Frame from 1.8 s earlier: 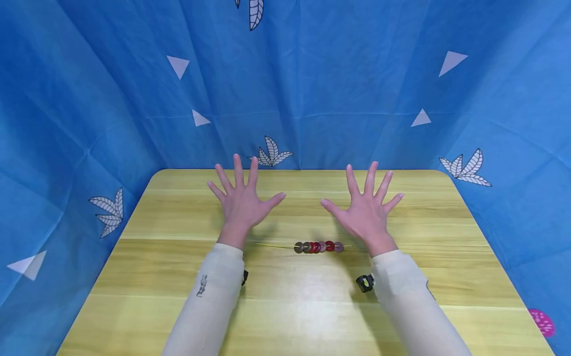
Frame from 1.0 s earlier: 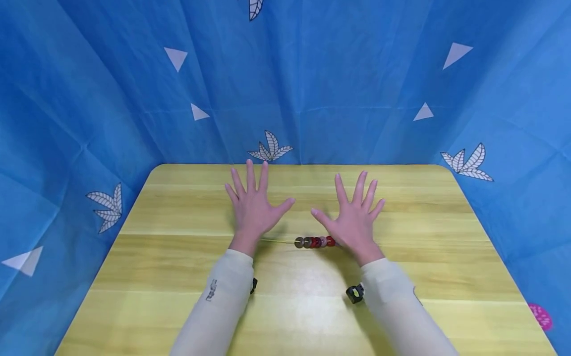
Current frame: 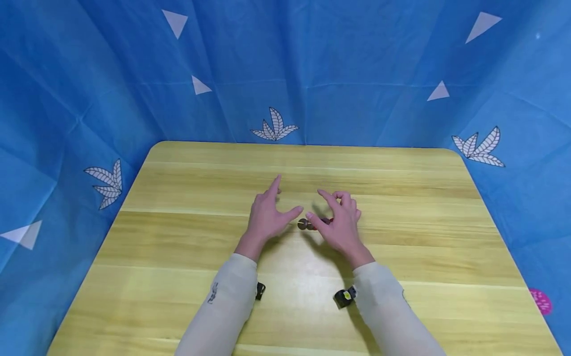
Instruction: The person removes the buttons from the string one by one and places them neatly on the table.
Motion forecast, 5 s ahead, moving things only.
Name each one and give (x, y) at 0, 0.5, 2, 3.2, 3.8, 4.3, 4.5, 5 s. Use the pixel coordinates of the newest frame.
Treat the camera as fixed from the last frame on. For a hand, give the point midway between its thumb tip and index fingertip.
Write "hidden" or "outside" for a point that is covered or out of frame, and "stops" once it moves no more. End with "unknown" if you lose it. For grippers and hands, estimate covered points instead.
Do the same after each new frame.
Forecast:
brown button: (302, 224) (302, 224) (301, 225) (303, 221) (301, 221) (291, 218) (286, 216) (273, 211)
left hand: (293, 191) (298, 215) (293, 219) (307, 219) (305, 222) (297, 219) (292, 217) (280, 212)
right hand: (314, 202) (308, 221) (305, 225) (308, 222) stops

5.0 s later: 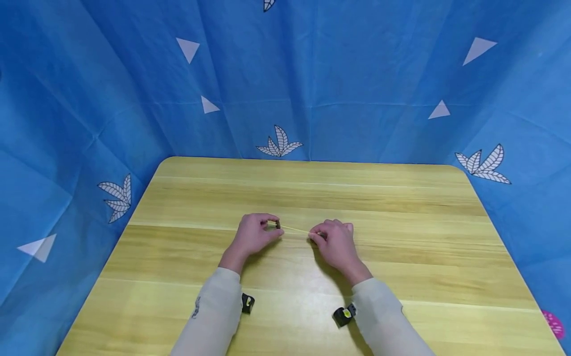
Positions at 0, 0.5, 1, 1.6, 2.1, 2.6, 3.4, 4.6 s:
brown button: (277, 224) (267, 223) (257, 223) (237, 225) (232, 228) stops
left hand: (284, 226) (274, 224) (263, 223) (244, 225) (239, 228) (240, 228) (239, 229) (284, 221)

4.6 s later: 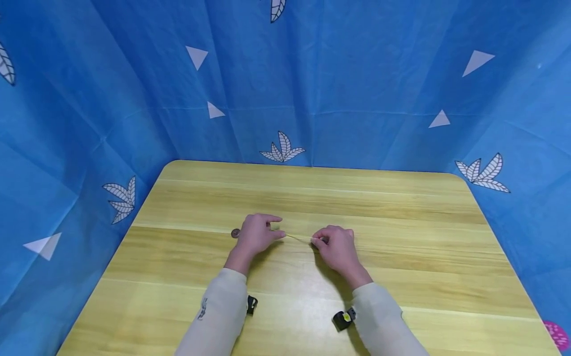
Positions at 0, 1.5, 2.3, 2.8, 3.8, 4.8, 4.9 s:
yellow string threaded with buttons: (308, 241) (310, 240) (322, 245) (323, 245) (316, 245) stops
left hand: (286, 225) (308, 239) (308, 237) (308, 237) (306, 239) stops
right hand: (313, 239) (312, 241) (318, 244) stops

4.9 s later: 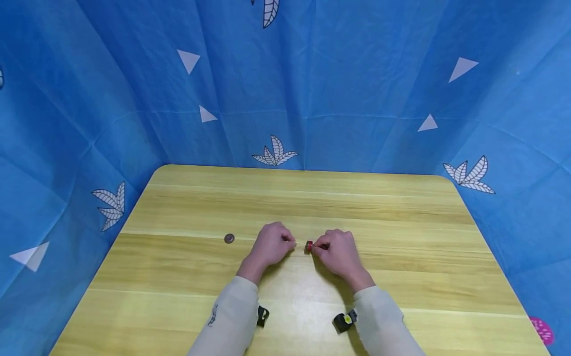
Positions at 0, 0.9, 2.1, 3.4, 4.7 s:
brown button: (307, 247) (307, 247) (304, 246) (277, 238) (251, 234)
left hand: (297, 243) (299, 242) (308, 248) (281, 240) (256, 236)

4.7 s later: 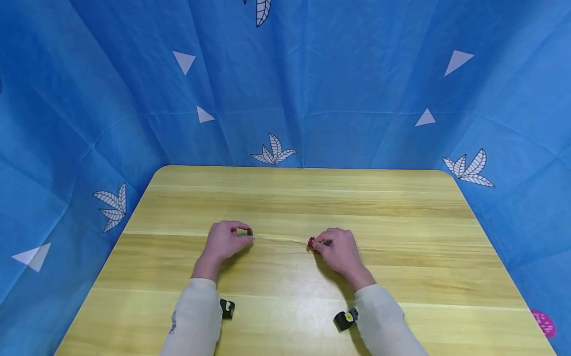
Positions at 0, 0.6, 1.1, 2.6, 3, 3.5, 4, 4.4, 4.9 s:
brown button: (250, 232) (230, 232) (217, 235) hidden hidden (217, 238) stops
left hand: (255, 234) (236, 234) (222, 236) (230, 229) (263, 226) (293, 232) (305, 236) (310, 240) (309, 241)

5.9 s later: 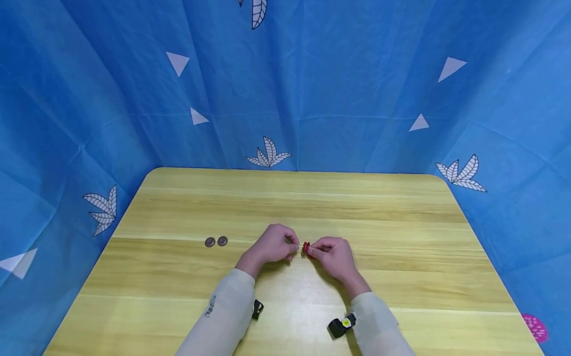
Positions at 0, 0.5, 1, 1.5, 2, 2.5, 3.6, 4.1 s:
red button: (304, 248) (304, 249) (303, 248) (303, 247) (295, 244) (282, 241) (254, 235) (229, 231)
left hand: (300, 248) (302, 249) (308, 251) (308, 251) (302, 249) (289, 244) (261, 235) (236, 232)

